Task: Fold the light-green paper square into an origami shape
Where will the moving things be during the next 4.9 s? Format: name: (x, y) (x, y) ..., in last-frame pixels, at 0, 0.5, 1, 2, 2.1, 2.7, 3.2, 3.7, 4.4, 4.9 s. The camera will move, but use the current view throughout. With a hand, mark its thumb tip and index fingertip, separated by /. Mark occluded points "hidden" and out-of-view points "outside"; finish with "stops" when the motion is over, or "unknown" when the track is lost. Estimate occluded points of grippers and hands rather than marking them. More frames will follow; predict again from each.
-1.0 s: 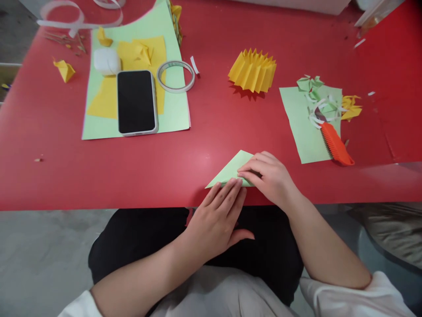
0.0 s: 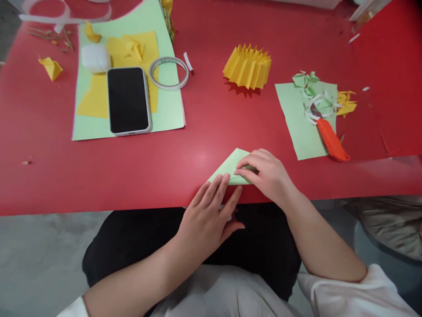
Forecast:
left hand: (243, 223)/(241, 189) (239, 214)/(234, 180) (223, 210)/(223, 182) (247, 233)/(245, 192) (250, 231)/(242, 185) (234, 219)/(230, 180) (229, 216)/(227, 181) (209, 213)/(213, 185) (204, 212)/(212, 189) (199, 211)/(207, 187)

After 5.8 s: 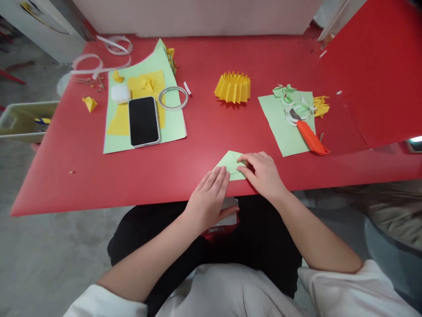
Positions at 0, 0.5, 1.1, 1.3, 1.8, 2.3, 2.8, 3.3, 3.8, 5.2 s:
folded light-green origami paper: (231, 166) (232, 165) (231, 164) (232, 163) (231, 159) (228, 165) (225, 167) (231, 171) (232, 192) (239, 76)
left hand: (237, 206)/(229, 174) (238, 207)/(230, 174) (238, 206)/(231, 175) (237, 205)/(231, 174) (237, 205)/(230, 174) (220, 204)/(216, 178) (206, 210)/(202, 185) (227, 200)/(227, 179) (216, 209)/(222, 203) (213, 128)/(181, 92)
right hand: (239, 166)/(238, 162) (242, 164)/(240, 161) (238, 167)/(241, 167) (236, 169)/(240, 162) (232, 183)/(225, 167) (229, 194)/(224, 169) (229, 198)/(224, 170) (246, 189)/(242, 165) (219, 202)/(213, 214) (252, 77)/(252, 87)

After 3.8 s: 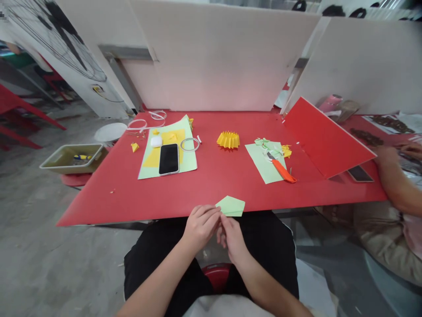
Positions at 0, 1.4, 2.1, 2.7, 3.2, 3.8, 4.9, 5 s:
folded light-green origami paper: (229, 206) (230, 139) (218, 151) (215, 148) (209, 145) (217, 148) (209, 144) (209, 144)
left hand: (218, 218)/(222, 214) (217, 162)/(201, 144) (211, 161)/(196, 145) (214, 165)/(217, 155) (215, 164)/(215, 157) (223, 170)/(220, 159) (215, 164)/(213, 155) (214, 164)/(213, 156)
right hand: (220, 214)/(215, 227) (235, 140)/(237, 143) (224, 147)/(228, 152) (227, 141)/(222, 147) (214, 150)/(220, 134) (226, 143)/(230, 132) (216, 153)/(216, 138) (216, 152)/(217, 138)

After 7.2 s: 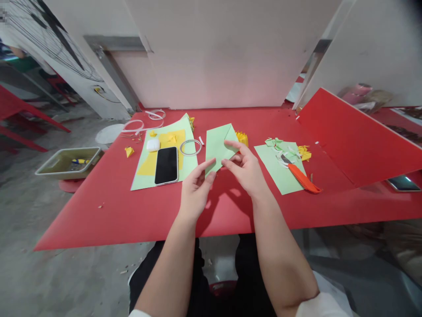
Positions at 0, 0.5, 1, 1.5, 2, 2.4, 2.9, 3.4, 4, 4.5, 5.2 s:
folded light-green origami paper: (220, 147) (214, 157) (217, 162) (220, 162) (219, 160) (221, 160) (220, 160) (221, 160) (223, 160) (224, 160) (226, 167)
left hand: (215, 173)/(215, 160) (214, 175)/(212, 161) (223, 184)/(213, 156) (224, 184)/(217, 160) (224, 183)/(215, 158) (219, 181)/(219, 161) (225, 183)/(220, 160) (221, 183)/(216, 160) (225, 186)/(221, 161) (224, 183)/(220, 159) (217, 198)/(221, 177)
right hand: (224, 161)/(224, 142) (222, 169)/(220, 152) (228, 177)/(230, 164) (230, 167)/(232, 170) (229, 161)/(232, 166) (228, 167)/(227, 169) (227, 159)/(228, 163) (236, 164)/(237, 153) (234, 164)/(235, 164) (231, 160)/(238, 139) (241, 182)/(232, 173)

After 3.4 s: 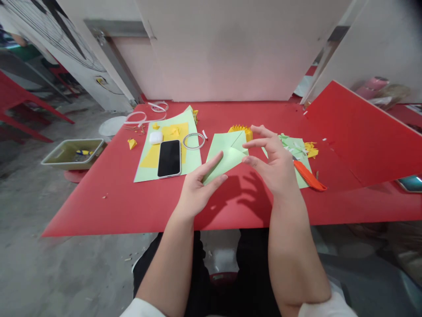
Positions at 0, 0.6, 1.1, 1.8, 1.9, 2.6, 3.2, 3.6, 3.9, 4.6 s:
folded light-green origami paper: (226, 153) (229, 153) (229, 153) (232, 160) (232, 159) (234, 163) (232, 165) (233, 168) (234, 169) (235, 172)
left hand: (226, 178)/(221, 153) (230, 180)/(226, 155) (228, 177)/(224, 153) (222, 192)/(227, 170) (221, 190)/(223, 171) (223, 191)/(228, 175) (220, 188)/(219, 176) (219, 188)/(221, 171) (215, 186)/(215, 182) (212, 181)/(215, 174)
right hand: (242, 158)/(244, 146) (239, 158)/(241, 158) (237, 154)/(244, 132) (248, 177)/(239, 166) (249, 176)/(240, 165) (243, 175)/(236, 174) stops

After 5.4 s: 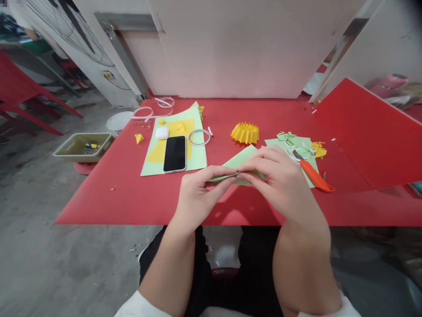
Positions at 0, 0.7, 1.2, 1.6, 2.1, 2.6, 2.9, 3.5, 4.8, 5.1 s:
folded light-green origami paper: (241, 165) (242, 149) (239, 144) (237, 144) (236, 139) (238, 138) (237, 142) (238, 142) (251, 136) (250, 137)
left hand: (235, 181)/(235, 172) (212, 167)/(207, 161) (217, 167)/(212, 160) (220, 166)/(215, 160) (225, 167)/(224, 159) (225, 170)/(230, 156) (222, 161)/(212, 141) (231, 170)/(216, 143) (222, 166)/(223, 155) (217, 166)/(223, 151)
right hand: (243, 172)/(240, 174) (257, 158)/(281, 109) (237, 154)/(237, 144) (235, 154)/(235, 146) (233, 151)/(230, 154) (228, 151)/(228, 158) (237, 148)/(233, 156) (238, 147)/(239, 164) (249, 142)/(242, 157) (249, 142)/(246, 159)

